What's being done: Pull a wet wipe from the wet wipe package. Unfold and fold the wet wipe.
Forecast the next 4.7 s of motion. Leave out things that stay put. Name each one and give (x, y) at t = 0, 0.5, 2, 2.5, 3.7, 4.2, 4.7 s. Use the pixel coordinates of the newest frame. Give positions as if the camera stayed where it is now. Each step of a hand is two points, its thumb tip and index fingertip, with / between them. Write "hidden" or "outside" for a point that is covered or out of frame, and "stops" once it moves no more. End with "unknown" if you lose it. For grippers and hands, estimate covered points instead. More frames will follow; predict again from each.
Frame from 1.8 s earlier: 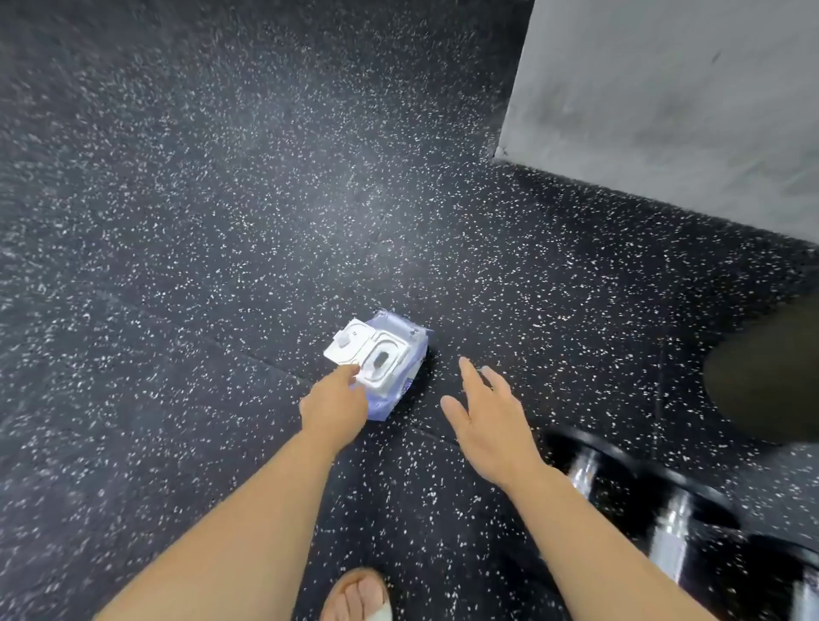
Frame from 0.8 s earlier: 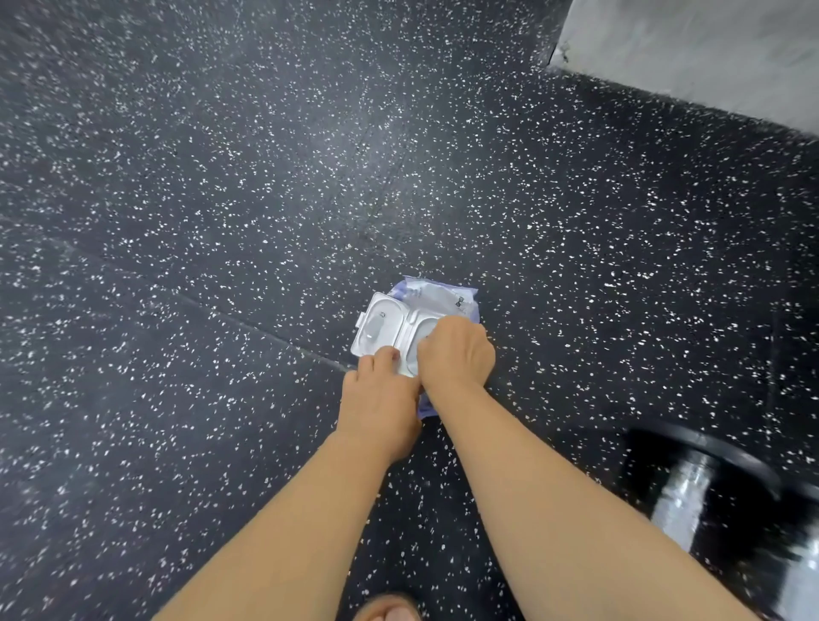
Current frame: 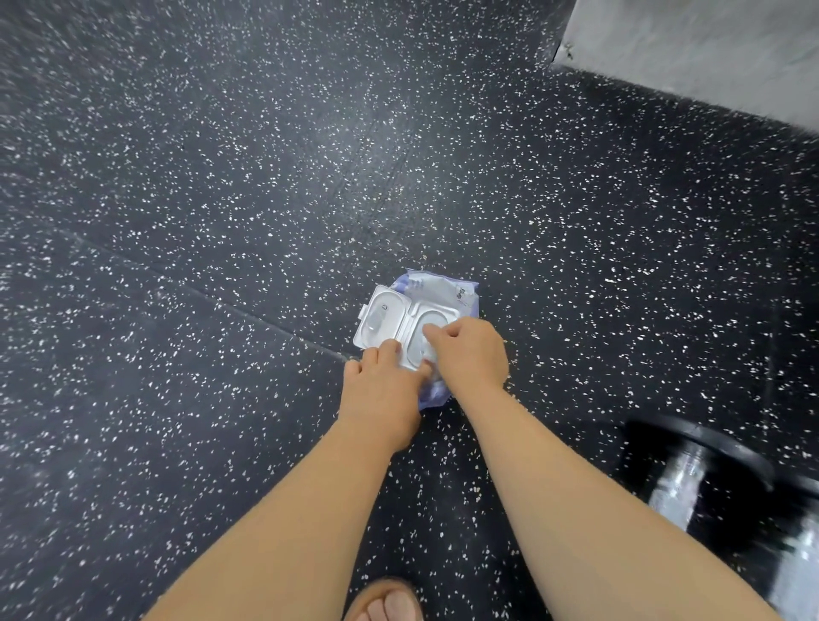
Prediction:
right hand: (435, 329)/(441, 353) (438, 340)/(457, 335) unknown

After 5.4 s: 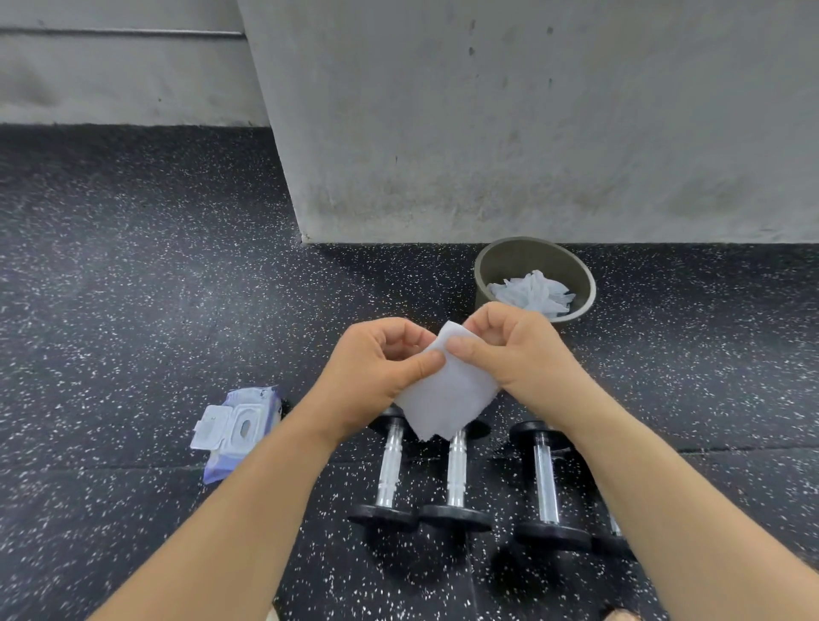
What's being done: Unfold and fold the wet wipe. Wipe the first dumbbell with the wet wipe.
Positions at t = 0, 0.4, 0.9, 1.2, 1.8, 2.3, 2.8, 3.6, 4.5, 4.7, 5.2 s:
white wet wipe: (445, 385) (448, 389) (448, 390) (444, 407) (425, 460) (380, 470) (388, 444) (374, 491) (370, 491) (369, 483) (363, 493)
black dumbbell with chrome handle: (388, 469) (388, 469) (388, 469) (388, 469) (388, 469) (388, 469) (385, 468) (381, 464) (372, 464) stops
left hand: (443, 359)/(439, 354) (418, 383)/(446, 349) (424, 378)/(425, 346) (373, 408)/(371, 369) (336, 455)/(339, 443) (363, 494)/(357, 485) (374, 510)/(357, 488) (365, 508)/(358, 485) (349, 503)/(347, 488) (349, 505)/(346, 489) (339, 502)/(334, 488)
right hand: (446, 340)/(457, 341) (448, 364)/(462, 369) (448, 376)/(436, 376) (461, 390)/(446, 389) (439, 451)/(434, 434) (381, 464)/(388, 456) (375, 430)/(383, 443) (369, 478)/(385, 475) (359, 499)/(362, 499) (357, 479)/(359, 476) (348, 484)/(357, 484)

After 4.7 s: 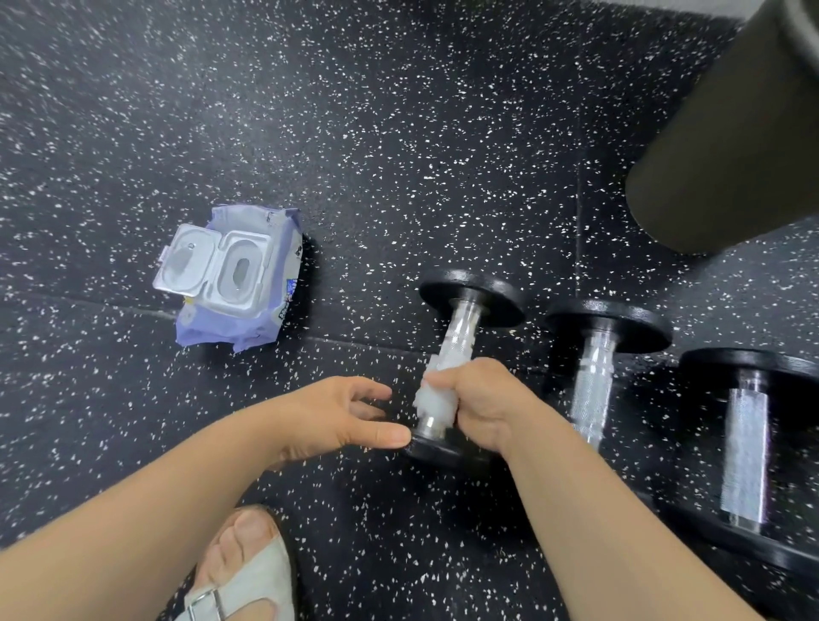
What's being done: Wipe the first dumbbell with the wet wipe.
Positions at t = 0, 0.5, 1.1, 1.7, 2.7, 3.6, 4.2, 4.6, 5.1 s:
white wet wipe: (438, 393) (425, 404) (421, 351) (398, 391) (378, 375) (354, 358) (328, 366) (332, 295) (315, 339)
black dumbbell with chrome handle: (449, 366) (440, 363) (422, 361) (409, 355) (387, 347) (360, 336) (334, 328) (318, 328) (318, 324)
left hand: (414, 448)/(400, 395) (396, 437)/(380, 390) (394, 435)/(367, 371) (371, 425)/(350, 369) (366, 423)/(334, 352) (327, 401)/(308, 342) (306, 406)/(276, 328) (283, 399)/(264, 329) (282, 398)/(264, 331)
right hand: (419, 385)/(421, 379) (402, 388)/(413, 385) (405, 325)/(413, 333) (369, 390)/(381, 381) (350, 388)/(374, 375) (331, 347)/(331, 347) (302, 375)/(299, 369) (311, 284)/(313, 281) (285, 336)/(290, 328)

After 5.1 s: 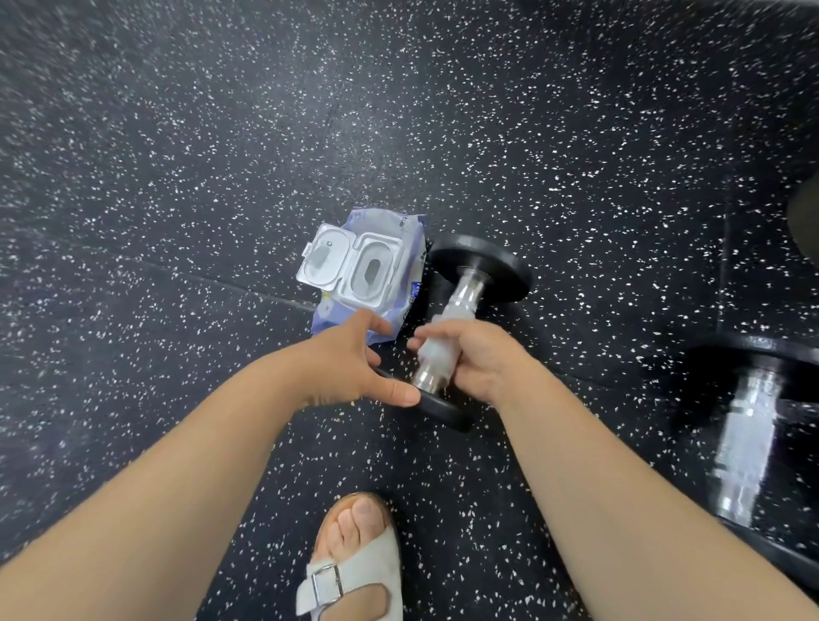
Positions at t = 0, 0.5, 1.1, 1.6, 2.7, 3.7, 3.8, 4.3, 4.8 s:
white wet wipe: (444, 343) (442, 365) (560, 363) (593, 372) (622, 288) (651, 297) (654, 297) (656, 293) (658, 288)
black dumbbell with chrome handle: (449, 329) (454, 332) (459, 334) (487, 333) (523, 323) (548, 351) (540, 349) (530, 339) (536, 354)
left hand: (421, 398)/(395, 330) (428, 399)/(402, 329) (497, 332)/(465, 301) (526, 310)/(510, 313) (547, 311)/(548, 287) (592, 331)/(589, 321) (581, 326)/(566, 326) (570, 334)/(557, 319) (581, 323)/(568, 317)
right hand: (416, 337)/(421, 330) (418, 360)/(417, 363) (541, 344)/(546, 353) (613, 369)/(611, 345) (649, 271)/(610, 255) (636, 264)/(615, 248) (656, 280)/(620, 258) (634, 265)/(608, 254) (640, 273)/(606, 254)

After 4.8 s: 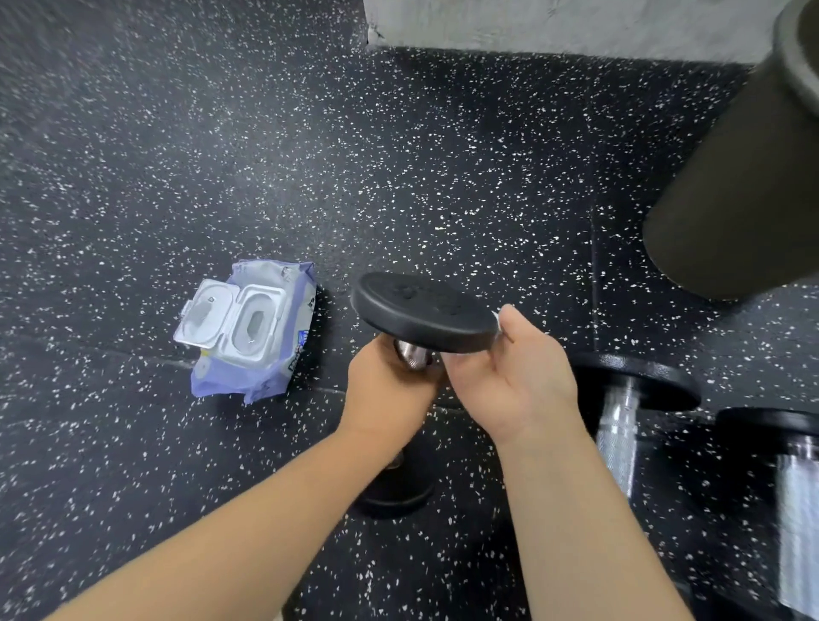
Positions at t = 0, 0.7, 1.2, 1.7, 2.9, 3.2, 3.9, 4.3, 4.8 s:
white wet wipe: (496, 321) (496, 365) (487, 363) (490, 334) (492, 348) (492, 352) (434, 306) (494, 385) (482, 405)
black dumbbell with chrome handle: (404, 396) (395, 394) (390, 389) (404, 418) (383, 421) (394, 425) (387, 415) (384, 413) (388, 420)
left hand: (445, 360)/(433, 355) (433, 386)/(430, 377) (439, 369)/(419, 358) (440, 408)/(437, 392) (433, 408)/(433, 394) (435, 415)/(422, 412) (424, 403)/(415, 406) (421, 406)/(408, 409) (421, 412)/(411, 416)
right hand: (483, 308)/(444, 293) (519, 340)/(454, 326) (508, 337)/(449, 326) (490, 329)/(438, 331) (459, 313)/(402, 326) (498, 344)/(445, 337) (471, 318)/(418, 321) (525, 370)/(484, 346) (481, 363)/(462, 346)

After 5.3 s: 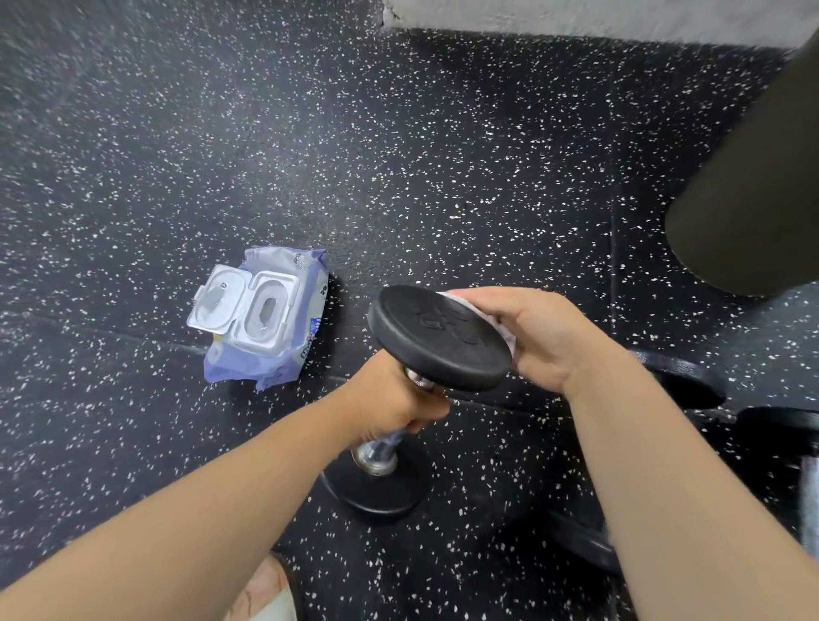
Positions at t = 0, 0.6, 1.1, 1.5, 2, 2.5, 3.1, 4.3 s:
white wet wipe: (489, 320) (463, 310) (469, 330) (509, 332) (504, 387) (497, 337) (462, 319) (468, 353)
black dumbbell with chrome handle: (402, 410) (422, 418) (429, 420) (435, 421) (433, 415) (423, 396) (409, 394) (392, 401)
left hand: (437, 411)/(434, 405) (454, 432)/(436, 420) (462, 437)/(449, 418) (468, 439)/(454, 418) (467, 430)/(457, 416) (459, 406)/(448, 392) (440, 381)/(439, 387) (433, 392)/(420, 399)
right hand: (459, 307)/(439, 310) (482, 304)/(433, 310) (448, 322)/(440, 324) (462, 312)/(463, 319) (518, 420)/(510, 418) (500, 337)/(510, 349) (466, 313)/(473, 331) (479, 354)/(453, 328)

